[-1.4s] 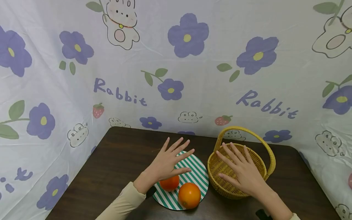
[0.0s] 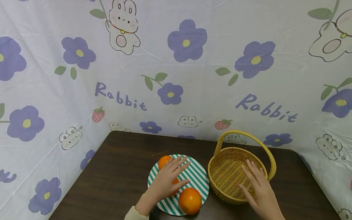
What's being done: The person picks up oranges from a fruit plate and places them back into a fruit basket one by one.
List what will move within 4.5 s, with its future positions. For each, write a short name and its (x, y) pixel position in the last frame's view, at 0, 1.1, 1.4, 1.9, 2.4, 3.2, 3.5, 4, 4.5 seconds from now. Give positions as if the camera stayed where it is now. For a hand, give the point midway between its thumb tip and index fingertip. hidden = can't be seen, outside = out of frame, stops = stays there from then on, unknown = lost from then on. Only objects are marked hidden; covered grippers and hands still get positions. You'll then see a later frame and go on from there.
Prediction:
large orange: (190, 201) (190, 201) (190, 201) (191, 201) (191, 201) (195, 196) (198, 192) (203, 184) (211, 177)
left hand: (191, 166) (194, 179) (196, 182) (198, 187) (199, 190) (203, 184) (205, 181) (209, 173) (217, 167)
right hand: (237, 169) (263, 180) (263, 177) (259, 174) (252, 174) stops

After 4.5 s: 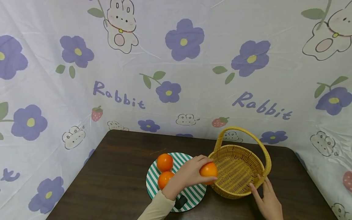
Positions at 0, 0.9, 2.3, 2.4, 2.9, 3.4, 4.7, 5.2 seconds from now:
large orange: (208, 173) (217, 166) (223, 165) stops
left hand: (215, 164) (223, 158) (228, 157) (228, 157) (229, 157) (229, 157) (226, 161) (222, 163)

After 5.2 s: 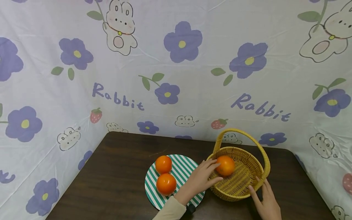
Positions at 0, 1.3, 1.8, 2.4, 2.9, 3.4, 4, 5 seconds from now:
left hand: (221, 165) (209, 170) (202, 170) (195, 171) (188, 171) (183, 173) (178, 174) (175, 177)

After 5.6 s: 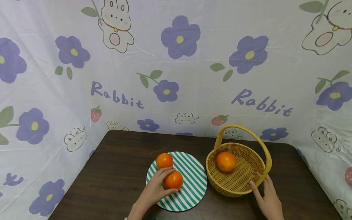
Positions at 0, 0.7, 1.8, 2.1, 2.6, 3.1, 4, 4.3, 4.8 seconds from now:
large reddish orange: (173, 180) (180, 177) (194, 174) (197, 174) (204, 173) (210, 172) (221, 173) (223, 174) (228, 176)
left hand: (179, 174) (186, 170) (198, 167) (201, 166) (207, 166) (213, 165) (223, 166) (226, 166) (230, 169)

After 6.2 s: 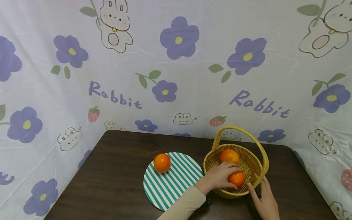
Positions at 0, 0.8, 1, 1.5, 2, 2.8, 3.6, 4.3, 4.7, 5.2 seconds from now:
left hand: (237, 173) (240, 171) (240, 170) (235, 168) (230, 168) (225, 171) (217, 172) (206, 172) (200, 172) (195, 172)

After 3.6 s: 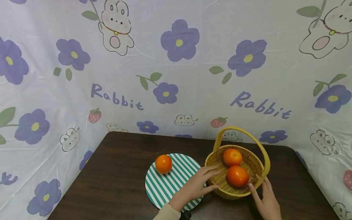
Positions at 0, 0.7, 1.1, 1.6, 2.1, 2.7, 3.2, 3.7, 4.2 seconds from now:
left hand: (218, 173) (207, 173) (201, 173) (196, 173) (189, 172) (182, 171) (174, 168) (169, 165) (166, 161)

